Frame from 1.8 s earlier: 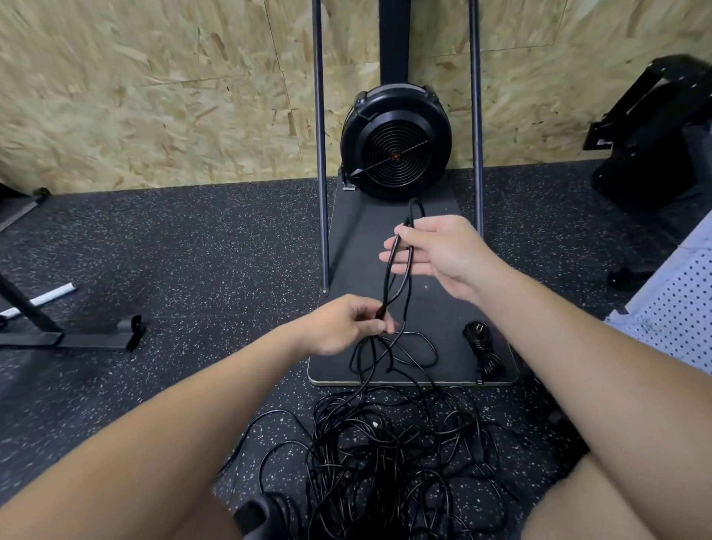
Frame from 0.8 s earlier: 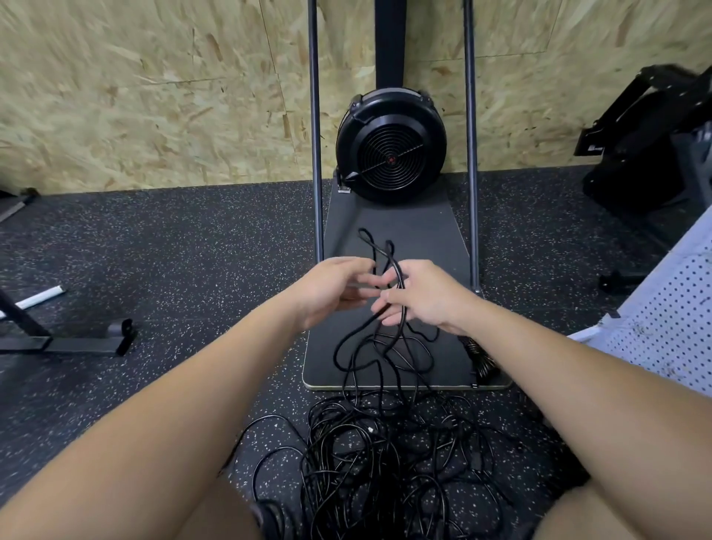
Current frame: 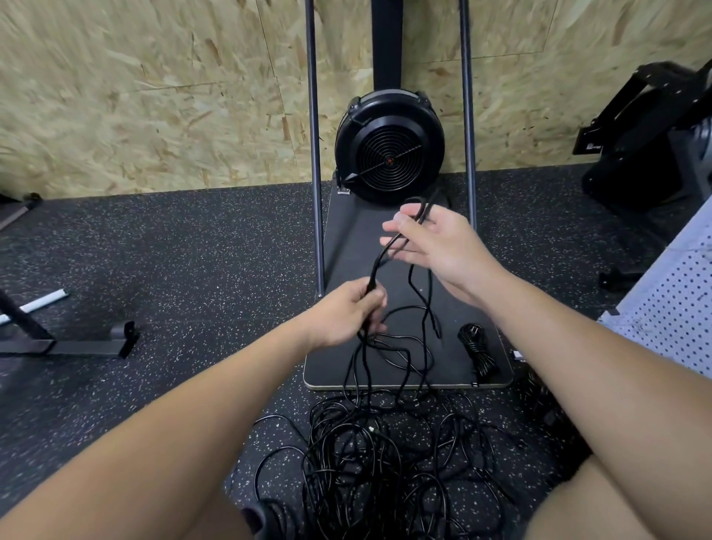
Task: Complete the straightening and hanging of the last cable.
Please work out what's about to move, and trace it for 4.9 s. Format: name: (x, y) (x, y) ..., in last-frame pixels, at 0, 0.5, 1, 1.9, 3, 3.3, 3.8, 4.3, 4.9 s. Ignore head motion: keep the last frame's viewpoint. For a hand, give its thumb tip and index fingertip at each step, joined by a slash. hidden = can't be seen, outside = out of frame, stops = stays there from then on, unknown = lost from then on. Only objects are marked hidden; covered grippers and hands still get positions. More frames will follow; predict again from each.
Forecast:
long black power cable: (373, 284) (358, 293) (348, 298) (387, 291) (379, 309) (384, 314) (383, 323) (379, 297) (387, 282)
left hand: (381, 294)/(379, 308) (357, 243)/(367, 236) (344, 240)/(353, 237) (390, 314)/(396, 326) (344, 271)/(351, 277) (345, 322)/(381, 323) (376, 311)/(378, 320) (362, 286)/(364, 303) (398, 268)/(401, 285)
right hand: (398, 219)/(399, 217) (348, 330)/(351, 311) (345, 320)/(346, 319) (408, 223)/(399, 226) (403, 270)/(399, 274) (415, 257)/(405, 254) (411, 301)/(404, 279) (410, 261)/(404, 263) (412, 241)/(407, 240)

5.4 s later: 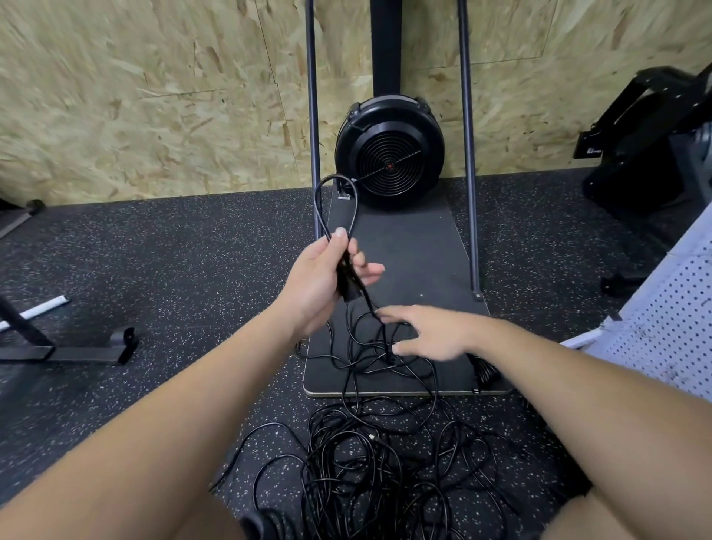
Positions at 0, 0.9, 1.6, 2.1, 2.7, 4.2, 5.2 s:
long black power cable: (349, 278) (369, 324) (364, 289) (384, 281) (381, 285) (373, 266) (380, 284)
left hand: (347, 234)/(357, 254) (388, 257)/(397, 314) (376, 258)/(382, 277) (414, 293)/(398, 295) (404, 298)/(389, 301) (379, 258)/(382, 277) (394, 263)/(403, 302)
right hand: (396, 350)/(380, 312) (378, 292)/(384, 283) (406, 303)/(408, 311) (420, 232)/(412, 247) (399, 250)/(413, 258) (391, 291)/(375, 303) (383, 293)/(385, 291)

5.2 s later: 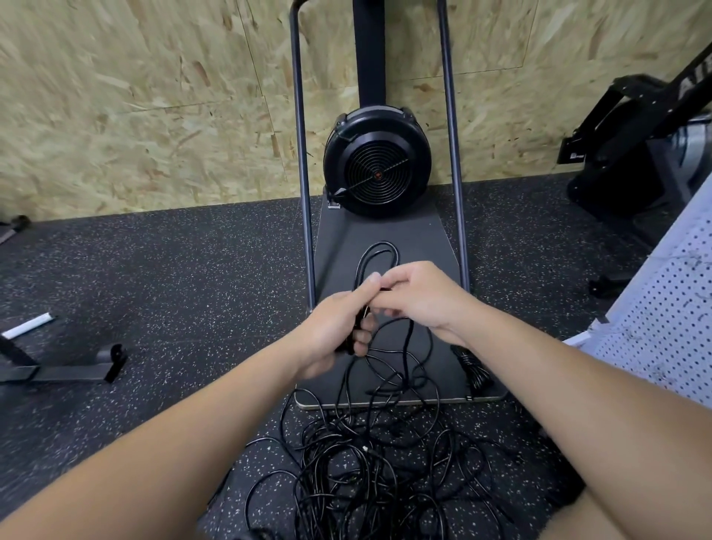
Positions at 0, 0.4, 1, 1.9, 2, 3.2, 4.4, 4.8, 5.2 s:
long black power cable: (365, 295) (343, 275) (368, 287) (348, 272) (346, 268) (335, 268) (338, 259) (303, 248) (353, 278)
left hand: (378, 274)/(388, 312) (355, 261)/(360, 287) (394, 302)/(384, 311) (362, 275)/(360, 294) (360, 270)/(359, 291) (360, 277)/(348, 284) (364, 268)/(356, 284) (328, 249)/(322, 263) (367, 267)/(369, 297)
right hand: (368, 305)/(371, 302) (380, 333)/(378, 331) (397, 245)/(396, 258) (398, 308)/(382, 307) (392, 337)/(373, 325) (378, 301)/(376, 300) (387, 350)/(371, 325) (368, 362)/(368, 358) (375, 266)/(377, 280)

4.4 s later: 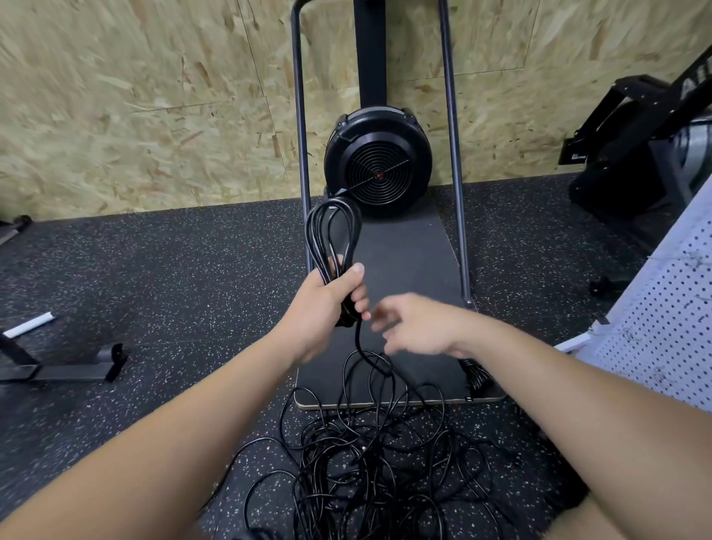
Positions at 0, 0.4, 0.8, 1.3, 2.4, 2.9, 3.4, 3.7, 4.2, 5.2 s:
long black power cable: (337, 259) (301, 248) (352, 278) (354, 284) (374, 296) (377, 299) (389, 297) (394, 299) (338, 256) (361, 298)
left hand: (362, 268)/(354, 284) (326, 250)/(321, 263) (366, 267)/(368, 297) (365, 310)/(357, 310) (394, 312)/(381, 345) (390, 318)/(384, 313) (413, 316)/(407, 336) (418, 315)/(406, 329) (357, 259)/(357, 286) (390, 334)/(365, 331)
right hand: (385, 351)/(369, 325) (366, 362)/(366, 358) (373, 266)/(376, 281) (393, 302)/(384, 292) (384, 242)/(411, 222) (382, 256)/(399, 271) (389, 212)/(389, 242) (384, 207)/(390, 233) (375, 297)/(357, 311) (362, 277)/(368, 286)

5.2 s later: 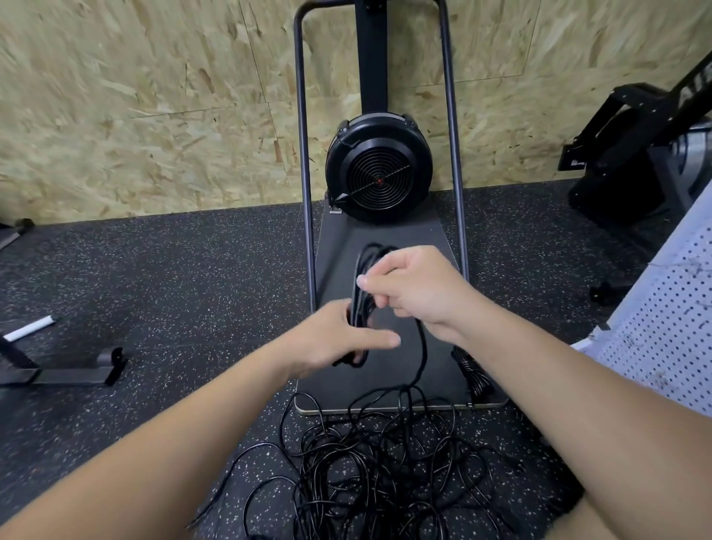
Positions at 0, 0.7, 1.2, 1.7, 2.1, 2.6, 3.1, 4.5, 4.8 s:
long black power cable: (363, 303) (326, 273) (370, 291) (338, 270) (304, 251) (347, 283) (332, 275) (365, 300) (370, 300)
left hand: (392, 339)/(367, 336) (350, 283)/(339, 295) (393, 311)/(384, 334) (364, 279)/(364, 300) (334, 257)/(331, 274) (363, 270)/(366, 311) (362, 306)/(355, 297) (388, 316)/(388, 325) (393, 321)/(384, 329)
right hand: (364, 282)/(370, 291) (387, 296)/(393, 314) (398, 245)/(394, 259) (390, 336)/(369, 319) (381, 335)/(398, 344) (368, 295)/(374, 302) (384, 312)/(381, 290) (377, 245)/(371, 282) (363, 261)/(385, 282)

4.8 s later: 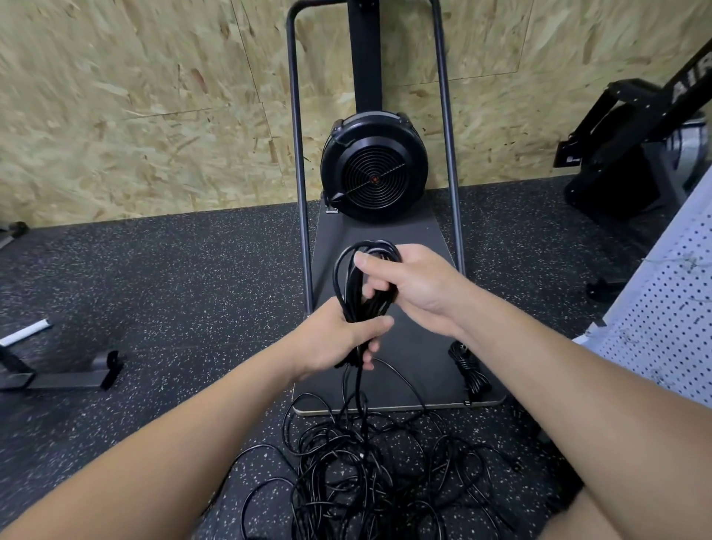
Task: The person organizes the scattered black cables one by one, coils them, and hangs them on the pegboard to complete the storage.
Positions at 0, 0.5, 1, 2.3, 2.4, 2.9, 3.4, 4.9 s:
long black power cable: (363, 301) (370, 294) (367, 303) (371, 283) (358, 276) (305, 234) (335, 282) (349, 288)
left hand: (387, 321)/(377, 329) (400, 317)/(394, 333) (399, 327)/(383, 343) (387, 296)/(383, 321) (374, 284)/(373, 310) (330, 241)/(329, 267) (348, 286)/(335, 318) (375, 317)/(378, 319)
right hand: (355, 261)/(378, 282) (374, 212)/(358, 239) (361, 222)/(356, 239) (387, 216)/(372, 254) (396, 233)/(378, 261) (375, 349)/(392, 354) (366, 311)/(369, 334) (388, 254)/(377, 251)

